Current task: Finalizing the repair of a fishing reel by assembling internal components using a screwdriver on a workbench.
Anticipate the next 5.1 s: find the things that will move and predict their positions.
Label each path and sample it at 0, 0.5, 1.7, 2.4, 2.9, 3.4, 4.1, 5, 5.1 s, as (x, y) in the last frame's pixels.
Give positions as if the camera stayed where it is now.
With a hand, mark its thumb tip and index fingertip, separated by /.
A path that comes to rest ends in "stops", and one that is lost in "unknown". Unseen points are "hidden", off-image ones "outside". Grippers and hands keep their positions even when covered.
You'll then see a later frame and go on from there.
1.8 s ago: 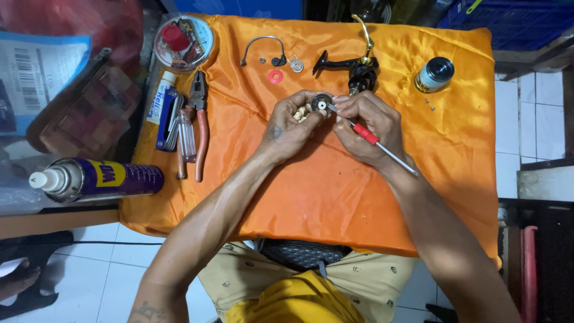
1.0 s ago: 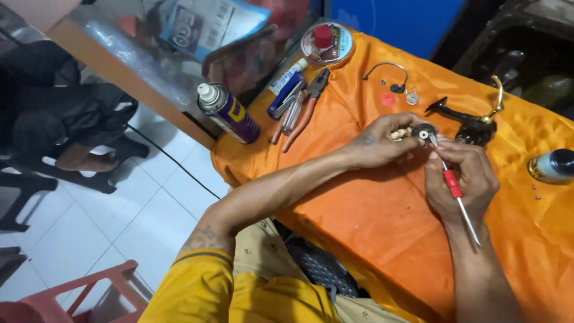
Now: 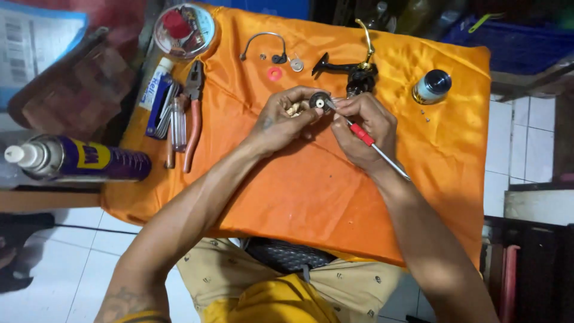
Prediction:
red-handled screwdriver: (367, 140) (370, 139) (371, 141) (364, 140) (372, 140) (370, 139) (369, 143) (367, 146) (361, 150)
left hand: (324, 113)/(326, 93) (323, 108)/(326, 90) (325, 116)/(329, 102) (324, 118)/(329, 106) (322, 119)/(329, 107) (324, 115)/(329, 102) (315, 103)/(324, 78) (315, 110)/(320, 100) (313, 110)/(321, 99)

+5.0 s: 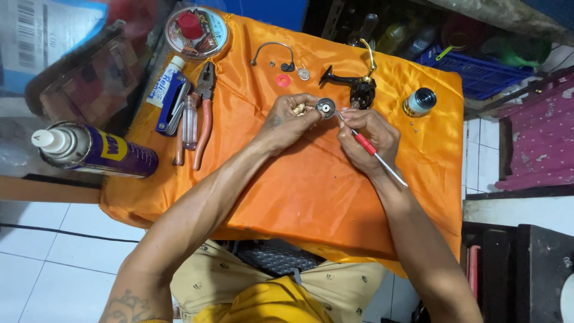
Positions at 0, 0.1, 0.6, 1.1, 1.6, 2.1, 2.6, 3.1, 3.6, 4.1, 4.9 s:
red-handled screwdriver: (370, 149) (364, 153) (365, 151) (363, 151) (359, 155) (362, 152) (361, 154) (357, 155) (361, 151) stops
left hand: (322, 115)/(325, 106) (320, 115)/(326, 106) (321, 114)/(329, 105) (322, 114)/(329, 106) (319, 115)/(325, 107) (321, 114)/(326, 107) (320, 113)/(327, 108) (318, 115)/(326, 108) (325, 116)/(327, 103) (328, 120)/(332, 107) (328, 127)/(335, 112)

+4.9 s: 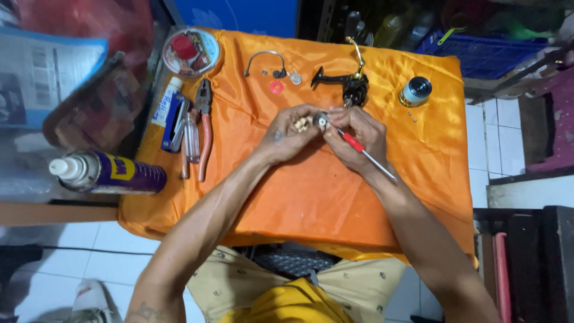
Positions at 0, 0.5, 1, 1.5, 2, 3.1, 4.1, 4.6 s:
red-handled screwdriver: (357, 145) (363, 144) (366, 145) (362, 143) (372, 145) (373, 145) (371, 147) (368, 150)
left hand: (323, 128)/(329, 112) (324, 126)/(330, 112) (324, 128)/(329, 114) (325, 129)/(332, 115) (322, 125)/(327, 113) (317, 118)/(323, 98) (322, 116)/(331, 108) (320, 123)/(324, 113)
right hand: (328, 124)/(334, 126) (332, 122)/(339, 125) (331, 125)/(338, 126) (329, 125)/(335, 127) (337, 125)/(343, 127) (340, 123)/(346, 124) (335, 128)/(341, 129) (332, 131)/(340, 132)

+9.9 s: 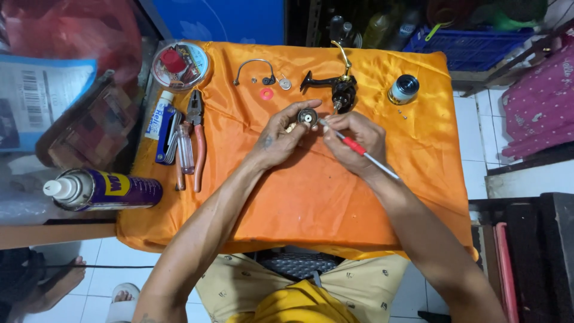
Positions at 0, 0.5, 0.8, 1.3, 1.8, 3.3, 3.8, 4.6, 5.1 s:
round metal reel drive gear: (308, 118) (310, 118) (312, 118) (316, 121) (315, 121) (311, 117) (315, 118) (316, 122) (317, 125)
left hand: (307, 125)/(319, 101) (306, 122)/(316, 106) (308, 121)/(318, 107) (314, 126)/(326, 110) (312, 126)/(322, 118) (309, 120)/(317, 112) (314, 123)/(321, 114) (312, 127)/(320, 120) (310, 128)/(320, 123)

